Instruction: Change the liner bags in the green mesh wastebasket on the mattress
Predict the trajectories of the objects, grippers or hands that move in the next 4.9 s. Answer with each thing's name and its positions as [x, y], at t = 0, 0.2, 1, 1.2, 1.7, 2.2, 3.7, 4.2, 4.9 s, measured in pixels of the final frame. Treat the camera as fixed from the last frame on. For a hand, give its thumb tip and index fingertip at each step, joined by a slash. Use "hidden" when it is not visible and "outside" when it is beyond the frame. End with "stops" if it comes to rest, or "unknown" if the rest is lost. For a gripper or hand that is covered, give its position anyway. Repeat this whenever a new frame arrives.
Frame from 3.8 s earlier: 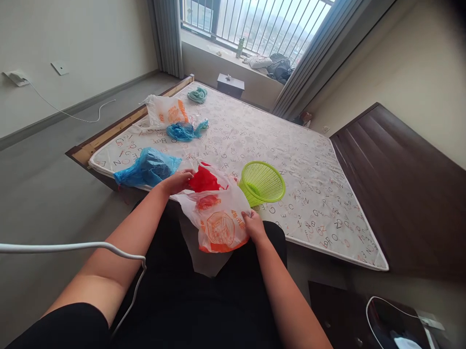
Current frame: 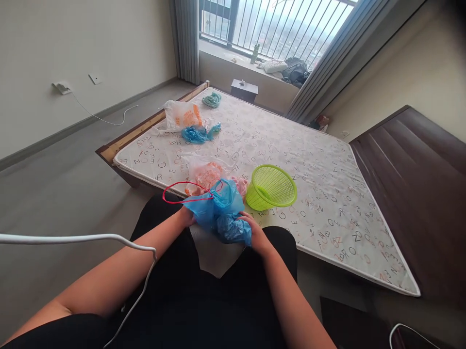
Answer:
blue bag with red drawstring: [221, 210] [221, 227] [223, 222] [222, 224] [226, 224] [226, 229] [223, 229] [227, 229] [228, 225]
right hand: [236, 230]/[236, 219] [237, 238]/[235, 226] [246, 218]/[248, 213] [241, 222]/[242, 216] [232, 218]/[233, 219] [227, 223]/[229, 222] [234, 216]/[234, 215] [235, 216]/[236, 218] [239, 213]/[238, 215]

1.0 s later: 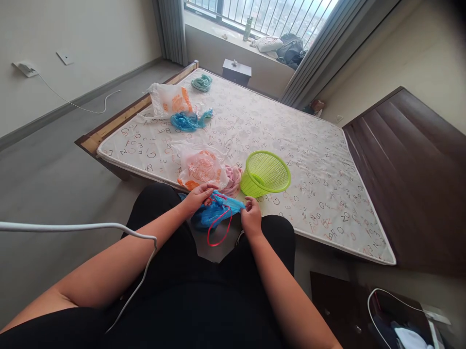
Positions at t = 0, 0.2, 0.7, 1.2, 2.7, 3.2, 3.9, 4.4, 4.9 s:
blue bag with red drawstring: [216, 209] [215, 212] [219, 212] [219, 217] [217, 217] [221, 217] [222, 212] stops
left hand: [216, 190]/[218, 190] [218, 193]/[221, 192] [220, 196]/[214, 193] [224, 204]/[217, 207] [221, 206]/[222, 204] [223, 208]/[221, 209] [221, 204]/[222, 202] [227, 211]/[224, 208] [221, 205]/[220, 199]
right hand: [240, 205]/[242, 201] [234, 209]/[235, 204] [225, 206]/[227, 206] [221, 210]/[223, 210] [228, 203]/[228, 203] [228, 204]/[230, 205] [233, 200]/[232, 202] [235, 199]/[234, 203] [238, 196]/[239, 200]

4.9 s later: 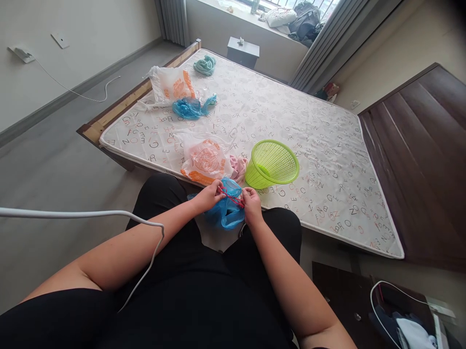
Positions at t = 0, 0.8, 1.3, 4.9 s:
blue bag with red drawstring: [229, 206] [233, 204] [233, 208] [180, 169]
left hand: [225, 197]/[224, 191] [215, 201]/[216, 201] [226, 191]/[223, 195] [137, 139]/[139, 136]
right hand: [243, 188]/[244, 191] [257, 186]/[255, 190] [254, 194]/[255, 191] [278, 254]/[281, 253]

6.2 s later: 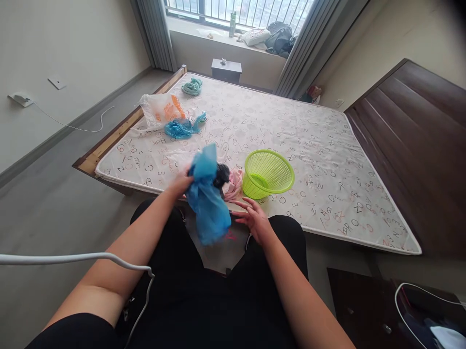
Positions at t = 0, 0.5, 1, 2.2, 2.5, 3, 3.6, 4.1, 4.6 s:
blue bag with red drawstring: [207, 197] [166, 176] hidden [159, 172] stops
black plastic bag: [221, 175] [167, 156] [163, 149] stops
left hand: [201, 177]/[200, 172] [149, 163]/[141, 163] unknown
right hand: [247, 207]/[244, 199] [294, 240]/[290, 233] [286, 234]/[281, 232] [298, 241]/[297, 231] [297, 240]/[297, 230] [298, 240]/[297, 230] [302, 275]/[284, 259] [304, 268]/[284, 253] [306, 268]/[287, 252]

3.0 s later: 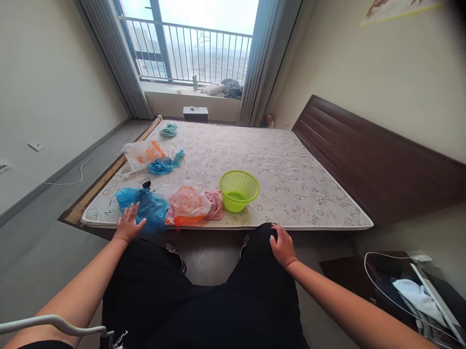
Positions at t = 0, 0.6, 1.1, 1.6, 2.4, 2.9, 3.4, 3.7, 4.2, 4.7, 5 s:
left hand: [147, 217]/[139, 203] [131, 278]/[153, 266] [128, 277]/[146, 268] [132, 269]/[149, 263] [130, 271]/[149, 262] [132, 267]/[149, 261] [132, 264]/[147, 259] [136, 260]/[147, 257] [134, 264]/[148, 258] [132, 263]/[148, 256] [138, 256]/[149, 249]
right hand: [272, 236]/[270, 228] [282, 265]/[264, 255] [281, 258]/[263, 250] [283, 258]/[267, 250] [286, 259]/[270, 250] [287, 259]/[269, 250] [286, 258]/[269, 249] [284, 257]/[268, 247] [285, 257]/[268, 248] [280, 249]/[265, 240] [266, 229]/[262, 227]

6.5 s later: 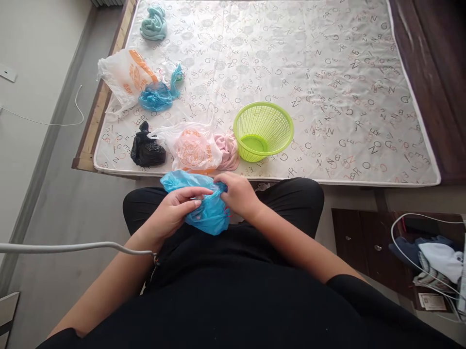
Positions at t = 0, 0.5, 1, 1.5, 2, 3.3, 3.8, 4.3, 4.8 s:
blue bag with red drawstring: [202, 201] [223, 193] [222, 202] [215, 200] [204, 199] [212, 193] [216, 196] [222, 193] [232, 179]
left hand: [203, 200]/[207, 192] [194, 195]/[199, 181] [220, 192]/[221, 184] [200, 180]/[192, 181] [189, 170]/[185, 175] [196, 179]/[199, 171] [219, 199]/[219, 186] [193, 191]/[200, 183] [185, 173]/[188, 170]
right hand: [218, 188]/[212, 178] [254, 185]/[251, 176] [250, 190]/[241, 180] [261, 182]/[259, 180] [242, 230]/[236, 231] [230, 227]/[221, 224] [220, 196]/[221, 168] [270, 175]/[258, 166] unknown

